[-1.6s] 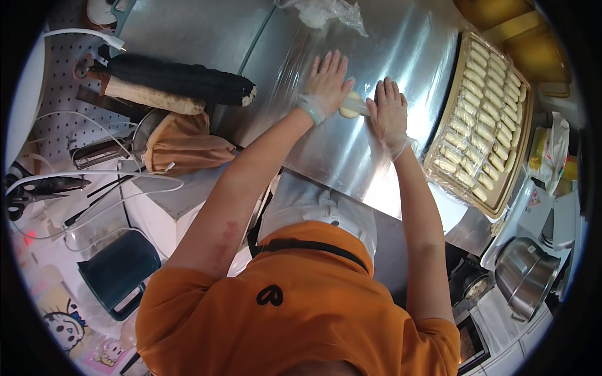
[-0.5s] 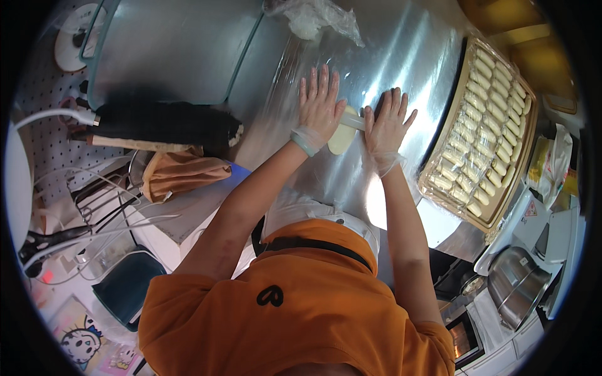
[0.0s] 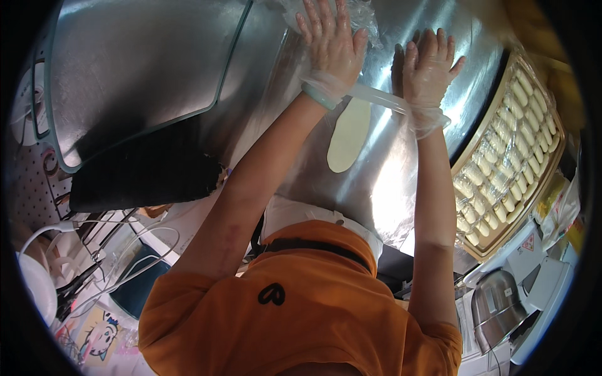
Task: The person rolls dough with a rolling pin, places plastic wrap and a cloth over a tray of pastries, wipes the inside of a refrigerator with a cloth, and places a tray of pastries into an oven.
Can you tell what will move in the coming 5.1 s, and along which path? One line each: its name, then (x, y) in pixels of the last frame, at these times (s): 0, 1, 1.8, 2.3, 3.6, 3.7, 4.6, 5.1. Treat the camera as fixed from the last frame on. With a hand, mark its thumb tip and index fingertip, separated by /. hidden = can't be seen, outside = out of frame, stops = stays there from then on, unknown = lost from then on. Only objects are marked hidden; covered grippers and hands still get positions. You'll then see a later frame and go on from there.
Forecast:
white rolling pin: (378, 97) (345, 173) (409, 125) stops
piece of dough: (350, 132) (350, 133) (349, 135) (352, 125) (406, 153) (446, 209) (451, 232) (451, 232)
golden baking tray of pastries: (505, 155) (505, 155) (505, 155) (505, 155) (505, 155) (505, 155) (497, 155) (461, 164)
left hand: (365, 33)/outside (328, 165)/(326, 135) (329, 182)/(333, 156) (293, 174)/(285, 145) (316, 185)/(318, 158) (329, 193)/(333, 165) (425, 170)/(425, 163) (384, 183)/(388, 180)
right hand: (409, 46)/(427, 33) (365, 182)/(381, 168) (387, 158)/(398, 148) (320, 160)/(344, 135) (421, 170)/(409, 142) (460, 233)/(451, 197) (501, 233)/(496, 232) (470, 239)/(463, 239)

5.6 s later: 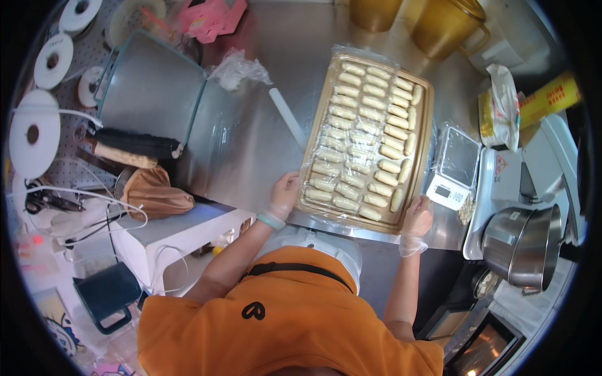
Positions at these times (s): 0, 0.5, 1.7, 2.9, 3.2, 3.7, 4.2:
sheet of clear plastic wrap: (239, 69) (239, 69) (442, 200) (440, 229) (440, 242) (414, 235) (421, 213)
left hand: (297, 181)/(298, 174) (258, 193)/(254, 182) (401, 163)/(411, 154) (460, 222)/(454, 211) (406, 201)/(398, 180) (334, 168)/(320, 147) (354, 132)/(355, 120)
right hand: (419, 199)/(419, 199) (269, 79)/(274, 69) (496, 215)/(494, 210) (427, 267)/(450, 262) (473, 284)/(472, 283) (470, 271)/(468, 269) (456, 278)/(454, 277)

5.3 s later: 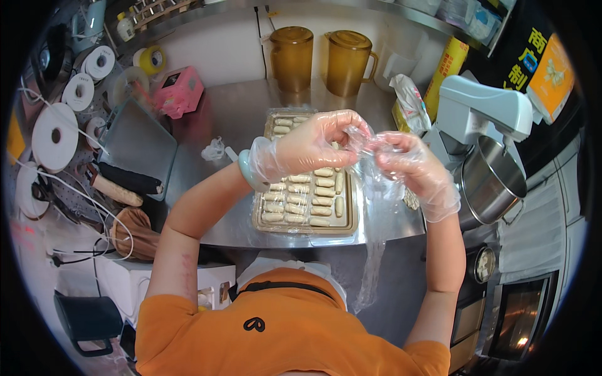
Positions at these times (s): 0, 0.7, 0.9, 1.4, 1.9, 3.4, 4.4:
sheet of clear plastic wrap: (376, 179) (446, 116) (455, 110) (440, 130) (455, 178) (413, 218) (399, 227)
left hand: (358, 162)/(368, 139) (390, 94)/(391, 94) (390, 74)/(392, 73) (336, 74)/(357, 72) (417, 171)/(424, 174) (355, 185)/(387, 211) (379, 216)/(381, 225)
right hand: (380, 156)/(374, 142) (506, 116)/(507, 121) (543, 163)/(537, 125) (521, 115)/(514, 106) (513, 127)/(508, 124) (454, 197)/(453, 200) (434, 225)/(425, 229)

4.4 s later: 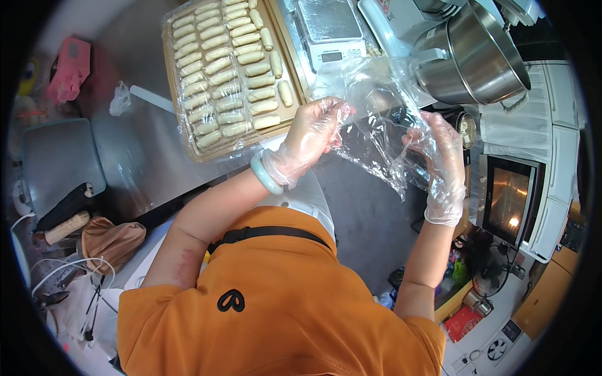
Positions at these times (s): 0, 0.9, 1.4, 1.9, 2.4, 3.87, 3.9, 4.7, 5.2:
sheet of clear plastic wrap: (381, 118) (368, 135) (378, 132) (372, 107) (387, 104) (330, 71) (323, 69) (263, 76) (257, 74)
left hand: (348, 106)/(353, 116) (304, 75)/(317, 85) (277, 63)/(294, 72) (280, 74)/(295, 80) (276, 91)/(293, 94) outside outside (222, 1)/outside (217, 5)/outside
right hand: (434, 116)/(417, 117) (498, 172)/(442, 148) (486, 209)/(469, 172) (477, 153)/(461, 140) (481, 115)/(471, 110) (360, 180)/(370, 163) (348, 171)/(358, 155) (321, 172)/(340, 161) (260, 171)/(258, 161)

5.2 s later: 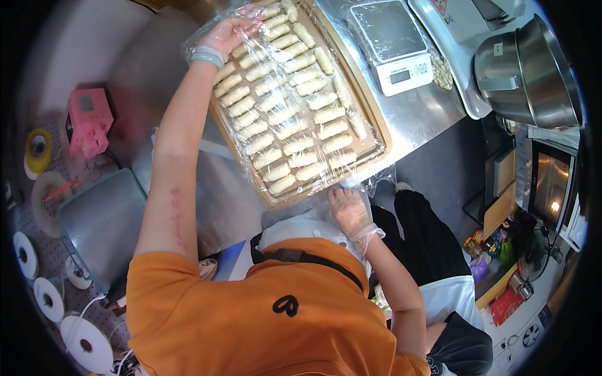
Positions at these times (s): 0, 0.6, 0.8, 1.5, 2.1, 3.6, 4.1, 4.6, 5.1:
sheet of clear plastic wrap: (320, 103) (307, 94) (309, 94) (326, 94) (328, 91) (309, 87) (304, 73) (303, 67) (300, 65)
left hand: (248, 21)/(251, 12) (206, 12)/(205, 29) (208, 6)/(196, 9) (299, 4)/(302, 0) outside (228, 9)/(220, 13) (223, 31)/(231, 15) (229, 21)/(226, 24) (231, 14)/(228, 13)
right hand: (336, 204)/(333, 194) (384, 152)/(394, 148) (382, 155)/(389, 152) (391, 163)/(390, 162) (390, 163)/(391, 162) (363, 112)/(364, 112) outside outside outside

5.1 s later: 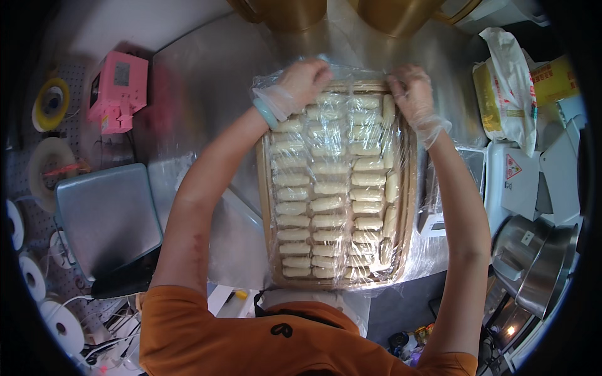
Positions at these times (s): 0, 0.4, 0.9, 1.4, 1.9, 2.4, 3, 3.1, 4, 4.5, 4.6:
golden baking tray of pastries: (336, 183) (332, 183) (330, 184) (329, 185) (331, 182) (331, 185) (329, 188) (330, 189) (328, 171) (323, 185) (325, 182)
sheet of clear plastic wrap: (367, 174) (365, 180) (371, 192) (369, 193) (370, 193) (374, 196) (367, 206) (367, 206) (371, 217) (362, 213) (362, 211)
left hand: (327, 74)/(323, 67) (341, 92)/(330, 97) (340, 88)/(330, 98) (340, 88)/(323, 104) (343, 87)/(328, 104) (335, 86)/(323, 99) (334, 82)/(322, 93) (335, 81)/(322, 93) (365, 297)/(374, 287) (325, 271)/(334, 267) (322, 272)/(332, 267)
right hand: (394, 79)/(394, 73) (384, 74)/(385, 82) (418, 159)/(421, 152) (416, 137)/(417, 139) (412, 115)/(415, 105) (424, 245)/(422, 239) (404, 258)/(403, 256) (402, 264)/(398, 263) (385, 278)/(386, 276) (398, 269)/(388, 263) (397, 266)/(387, 261)

